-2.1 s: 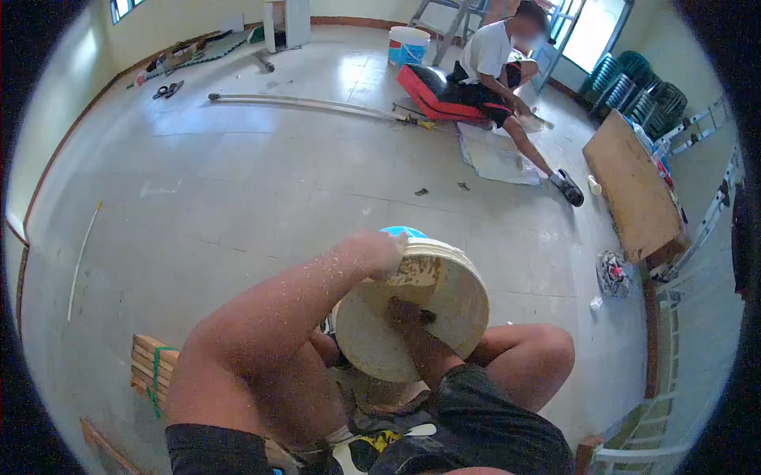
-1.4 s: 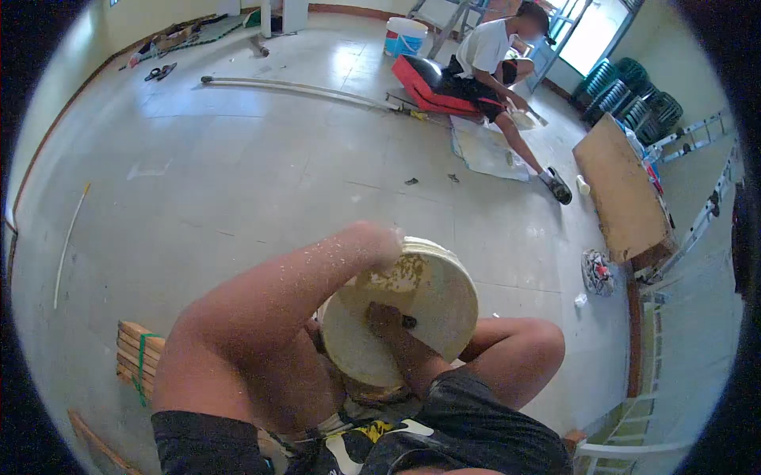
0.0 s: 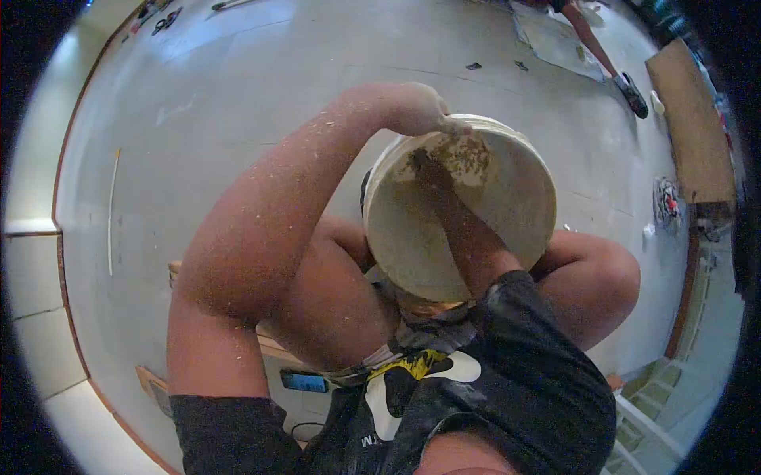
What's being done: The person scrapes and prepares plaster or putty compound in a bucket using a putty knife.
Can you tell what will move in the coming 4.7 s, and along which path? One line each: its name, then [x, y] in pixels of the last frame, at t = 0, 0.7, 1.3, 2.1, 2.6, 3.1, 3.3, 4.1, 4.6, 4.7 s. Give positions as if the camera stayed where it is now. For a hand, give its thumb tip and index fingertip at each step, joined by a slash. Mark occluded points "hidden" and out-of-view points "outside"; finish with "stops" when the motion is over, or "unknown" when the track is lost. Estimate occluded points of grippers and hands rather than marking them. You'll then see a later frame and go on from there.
white plastic bucket with blue label and putty residue: [459, 207] [459, 207] [457, 207] [456, 209] [461, 218] [468, 221] [467, 222] [459, 224] stops
small dark putty knife: [419, 157] [403, 176] [398, 180] [423, 193] [439, 202] stops
left hand: [464, 134]/[439, 126] [462, 136]/[440, 132] [459, 134]/[431, 127] [452, 141]/[427, 139] [464, 148]/[432, 133] [467, 163]/[430, 139] [455, 171]/[429, 138] [443, 169]/[431, 127] [433, 165]/[416, 122] [435, 173]/[423, 130]
right hand: [411, 167]/[414, 157] [396, 184]/[401, 175] [396, 194]/[399, 187] [423, 210]/[423, 206] [434, 203]/[435, 199] [435, 211]/[436, 207] stops

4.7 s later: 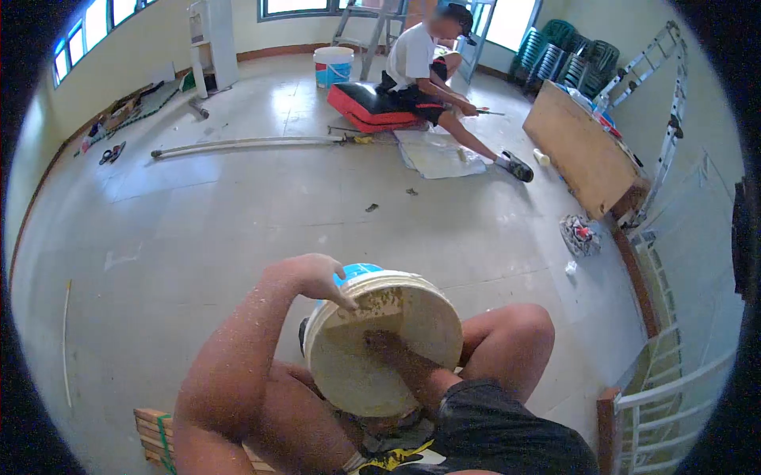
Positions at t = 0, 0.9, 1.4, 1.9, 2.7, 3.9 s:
white plastic bucket with blue label and putty residue: [382, 341] [398, 330] [398, 334] [389, 336] [385, 337] [396, 334]
left hand: [351, 310]/[337, 280] [375, 292]/[359, 272] [374, 293]/[359, 276] [361, 293]/[348, 282] [354, 295]/[343, 279] [365, 294]/[349, 276]

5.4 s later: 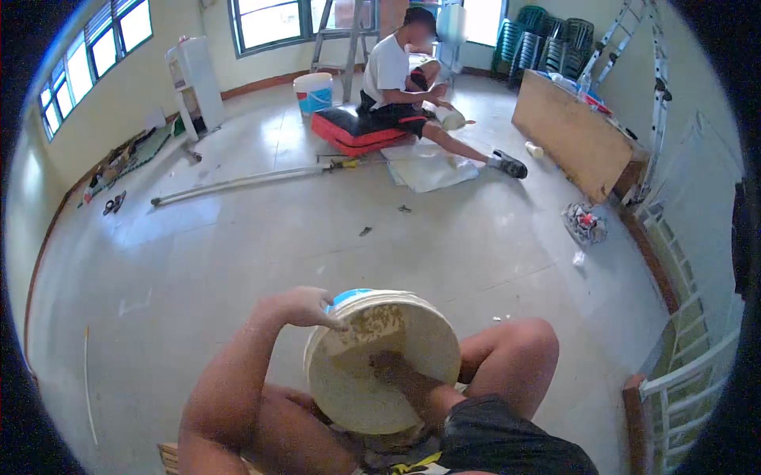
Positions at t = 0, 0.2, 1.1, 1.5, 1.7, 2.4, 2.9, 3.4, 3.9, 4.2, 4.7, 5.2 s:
small dark putty knife: [373, 362] [375, 361] [372, 362] [368, 364] [366, 364] [361, 362] [357, 365] [365, 369] [357, 365] [361, 372] stops
left hand: [345, 333]/[331, 313] [347, 332]/[331, 308] [348, 330]/[339, 303] [340, 334]/[329, 312] [333, 340]/[322, 323] [329, 340]/[317, 325] [328, 342]/[316, 327] outside unknown
right hand: [377, 369]/[376, 366] [378, 372]/[376, 368] [372, 365]/[373, 363] [367, 368]/[368, 362] [365, 372]/[362, 365] [365, 371]/[361, 362] [355, 369]/[355, 360] [361, 378]/[359, 370] [370, 372]/[365, 366] [371, 380]/[361, 374] stops

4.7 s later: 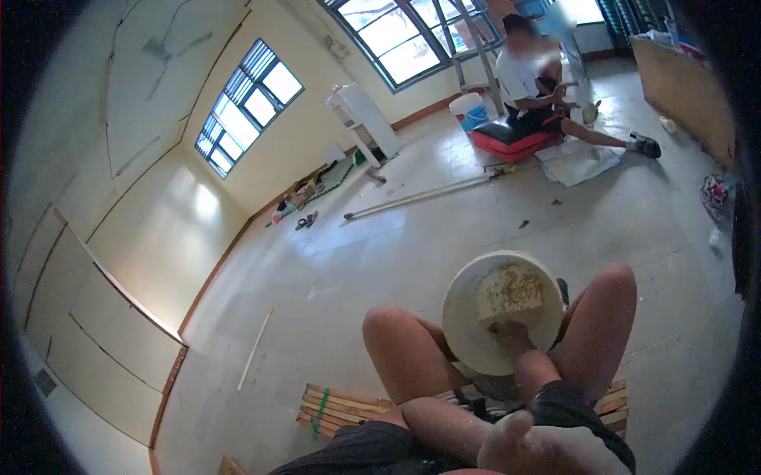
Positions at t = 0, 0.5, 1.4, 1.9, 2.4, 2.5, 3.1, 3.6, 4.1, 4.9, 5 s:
left hand: outside [388, 440]/[441, 442] [355, 361]/[367, 301] [343, 294]/[330, 252] [349, 297]/[337, 254] [353, 296]/[341, 253] [390, 286]/[378, 243] [493, 267]/[484, 248] [486, 255]/[490, 246] [482, 253]/[484, 246] [483, 249]/[485, 241]

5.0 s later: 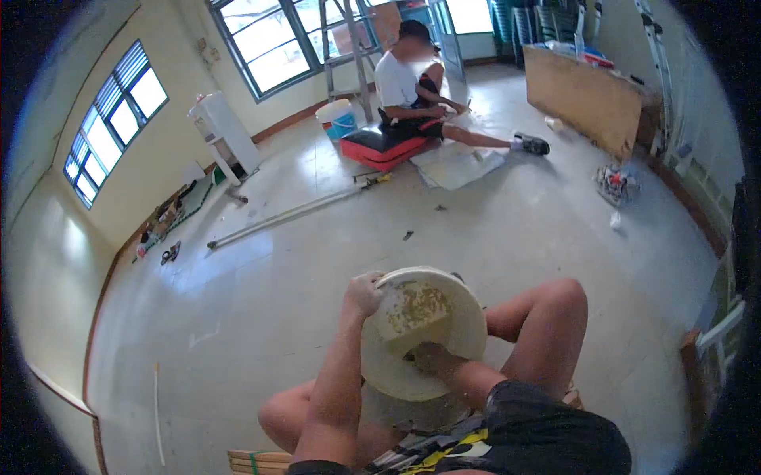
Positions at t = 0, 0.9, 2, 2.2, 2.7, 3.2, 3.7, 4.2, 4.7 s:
left hand: [387, 283]/[386, 272] [388, 279]/[382, 270] [387, 278]/[382, 269] [387, 276]/[382, 269] [373, 275]/[378, 268] [389, 276]/[389, 267] [389, 281]/[388, 272] [393, 282]/[394, 273] [395, 282]/[400, 272]
right hand: [419, 361]/[408, 354] [422, 366]/[409, 356] [418, 360]/[404, 354] [417, 360]/[405, 354] [418, 353]/[416, 344] [423, 360]/[417, 355] [422, 366]/[421, 363] [425, 365]/[422, 359] [424, 366]/[428, 361]

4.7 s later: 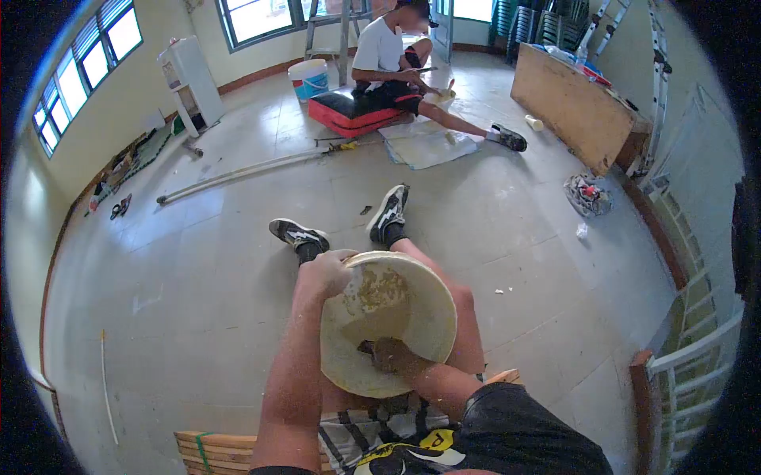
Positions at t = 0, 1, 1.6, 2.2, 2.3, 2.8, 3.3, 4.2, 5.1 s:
left hand: [351, 266]/[358, 255] [336, 302]/[339, 283] [342, 306]/[338, 284] [344, 305]/[338, 283] [343, 306]/[339, 284] [360, 282]/[336, 229] [397, 331]/[390, 251] [354, 301]/[352, 278] [358, 318]/[347, 275]
right hand: [374, 358]/[378, 351] [373, 364]/[360, 350] stops

